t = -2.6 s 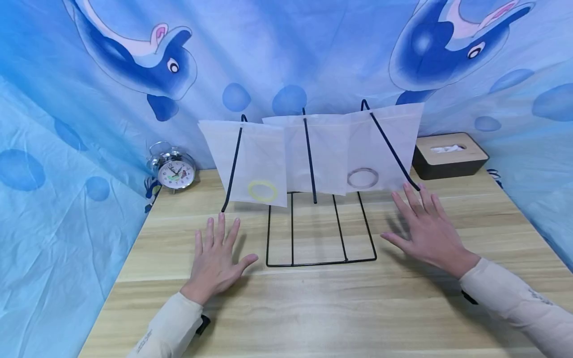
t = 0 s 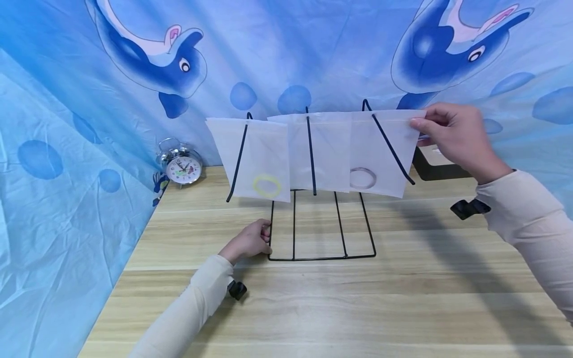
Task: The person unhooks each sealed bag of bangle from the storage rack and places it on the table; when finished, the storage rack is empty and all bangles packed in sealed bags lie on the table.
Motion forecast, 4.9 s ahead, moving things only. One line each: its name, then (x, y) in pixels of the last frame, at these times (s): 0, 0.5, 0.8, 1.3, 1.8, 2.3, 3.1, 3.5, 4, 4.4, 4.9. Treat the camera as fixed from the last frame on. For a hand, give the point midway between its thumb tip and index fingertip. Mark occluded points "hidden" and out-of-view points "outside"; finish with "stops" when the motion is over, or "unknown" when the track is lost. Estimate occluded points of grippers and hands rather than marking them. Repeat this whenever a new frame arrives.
sealed bag with brown bangle: (380, 153) (384, 170) (387, 177) (394, 194) (403, 208) (415, 228) (432, 240) (419, 224) (412, 217) stops
right hand: (411, 122) (423, 131) (429, 138) (438, 154) (451, 165) (466, 178) (460, 190) (441, 180) (426, 177) (425, 177) (426, 184)

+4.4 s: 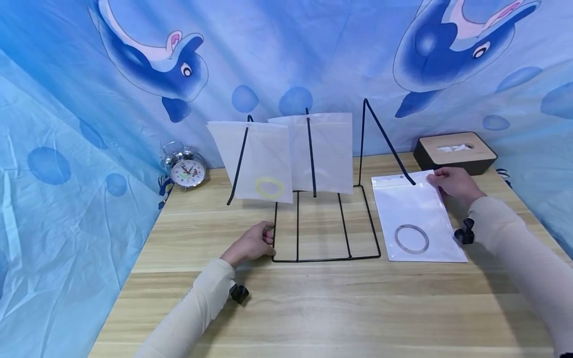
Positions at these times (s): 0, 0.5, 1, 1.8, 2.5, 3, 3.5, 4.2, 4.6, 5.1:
sealed bag with brown bangle: (416, 216) (416, 219) (414, 225) (416, 228) (412, 247) stops
sealed bag with white bangle: (320, 152) (320, 152) (320, 152) (320, 152) (320, 152) (320, 152) (320, 152) (316, 160) (316, 169) (318, 182)
right hand: (430, 176) (431, 183) (431, 190) (433, 190) (408, 166) (371, 156) (347, 132) (341, 136) (345, 145) (351, 153)

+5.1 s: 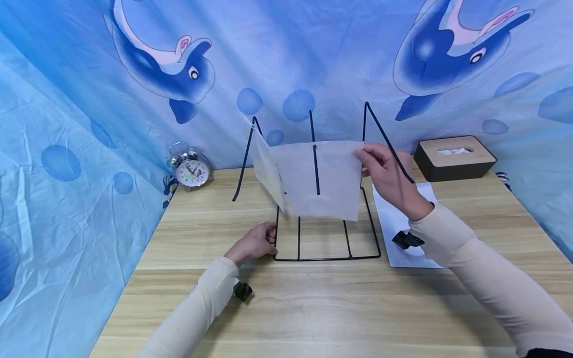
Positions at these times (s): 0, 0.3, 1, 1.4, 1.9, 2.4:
sealed bag with white bangle: (319, 180) (322, 189) (325, 207) (328, 215) (328, 233) (358, 243)
right hand: (351, 152) (353, 159) (357, 171) (362, 181) (363, 194) (387, 205)

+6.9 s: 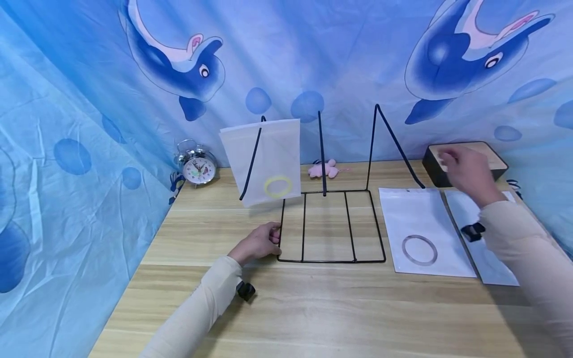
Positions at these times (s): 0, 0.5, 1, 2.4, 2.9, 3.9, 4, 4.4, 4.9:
sealed bag with yellow bangle: (266, 162) (266, 162) (266, 162) (266, 162) (268, 168) (263, 193) (262, 199) (255, 212) (252, 235)
left hand: (276, 240) (275, 240) (276, 239) (219, 150) (226, 142) (214, 164) (212, 167) (205, 182) (195, 203)
right hand: (442, 152) (366, 130) (365, 132) stops

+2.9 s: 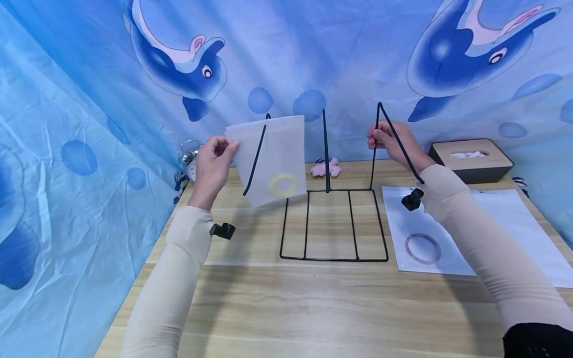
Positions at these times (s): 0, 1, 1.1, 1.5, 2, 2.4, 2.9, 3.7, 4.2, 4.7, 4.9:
sealed bag with yellow bangle: (270, 167) (266, 192) (264, 198) (258, 210) (255, 233) (252, 242) (241, 245) (244, 242) (248, 233) stops
left hand: (228, 141) (217, 163) (214, 167) (208, 181) (198, 202) (197, 212) (197, 211) (215, 202) (227, 194) stops

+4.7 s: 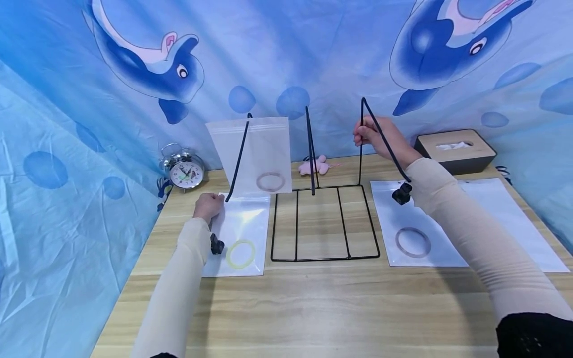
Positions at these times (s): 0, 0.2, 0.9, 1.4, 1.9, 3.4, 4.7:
sealed bag with brown bangle: (255, 156) (255, 156) (255, 156) (257, 156) (259, 161) (254, 184) (245, 230)
left hand: (213, 199) (211, 201) (205, 169) (201, 135) (208, 124) (198, 171) (177, 203)

